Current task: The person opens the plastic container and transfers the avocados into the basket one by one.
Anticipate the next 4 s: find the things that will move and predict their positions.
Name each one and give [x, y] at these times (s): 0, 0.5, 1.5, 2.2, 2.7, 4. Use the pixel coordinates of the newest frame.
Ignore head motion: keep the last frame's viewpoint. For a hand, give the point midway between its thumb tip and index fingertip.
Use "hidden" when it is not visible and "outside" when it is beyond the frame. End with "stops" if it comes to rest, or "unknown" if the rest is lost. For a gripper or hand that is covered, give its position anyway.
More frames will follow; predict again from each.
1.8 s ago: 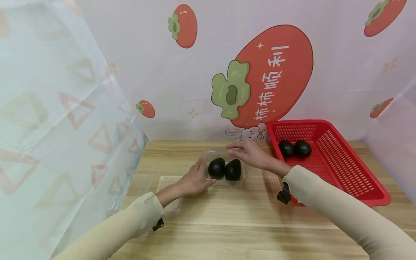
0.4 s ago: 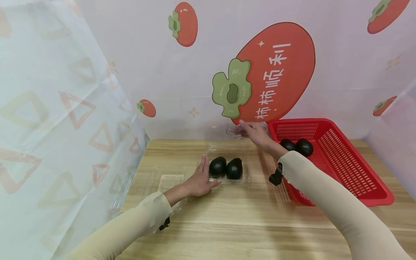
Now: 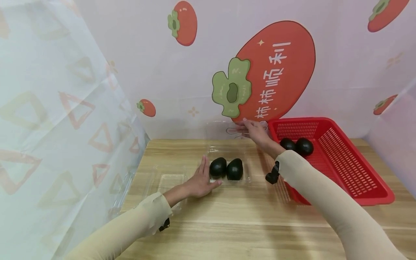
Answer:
right hand: [240, 121] [243, 122] [245, 136] [244, 139] [245, 149] [240, 141]

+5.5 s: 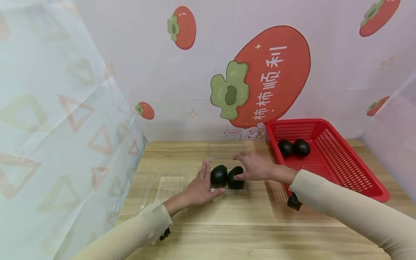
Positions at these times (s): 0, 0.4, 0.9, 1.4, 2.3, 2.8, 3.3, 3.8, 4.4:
dark avocado: [235, 178] [235, 178] [234, 178] [233, 178] [232, 178] [232, 177] [233, 176] [234, 174] [241, 172]
right hand: [235, 169] [233, 173] [233, 176] [232, 179] [230, 181] [230, 180] [229, 179] [231, 177] [236, 176]

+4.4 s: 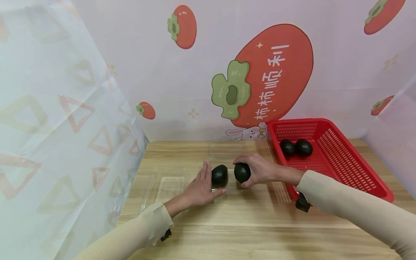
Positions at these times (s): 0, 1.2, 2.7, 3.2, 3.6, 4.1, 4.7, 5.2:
dark avocado: [242, 172] [260, 158] [281, 150] [288, 148] [292, 147] [299, 145] [307, 145] [314, 142]
right hand: [237, 176] [254, 162] [274, 154] [281, 152] [286, 151] [293, 149] [302, 149] [310, 145]

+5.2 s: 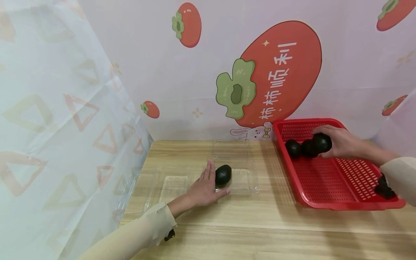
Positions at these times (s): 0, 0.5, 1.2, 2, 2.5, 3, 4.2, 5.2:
dark avocado: [322, 143] [326, 143] [330, 143] [328, 147] [328, 148] [326, 150] stops
right hand: [317, 146] [321, 146] [326, 145] [325, 148] [325, 151] [324, 153] [318, 144] [307, 140]

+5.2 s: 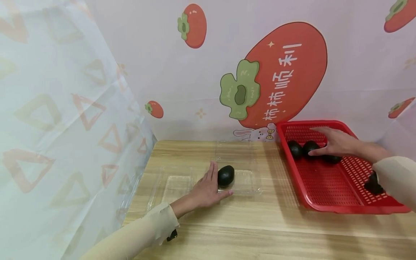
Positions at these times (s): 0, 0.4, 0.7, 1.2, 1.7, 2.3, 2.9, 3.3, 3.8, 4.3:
right hand: [311, 142] [302, 143] [294, 144] [278, 152] [266, 157] [251, 168] [240, 172] [237, 172] [231, 173] [226, 174]

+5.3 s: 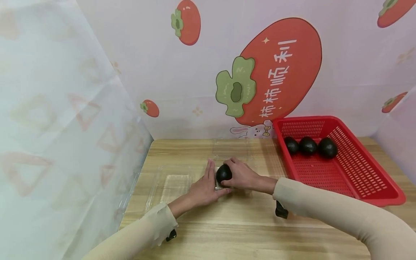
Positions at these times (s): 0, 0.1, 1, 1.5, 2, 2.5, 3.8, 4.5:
dark avocado: [224, 174] [225, 174] [223, 175] [223, 175] [224, 175] [225, 175] [227, 174] [233, 173]

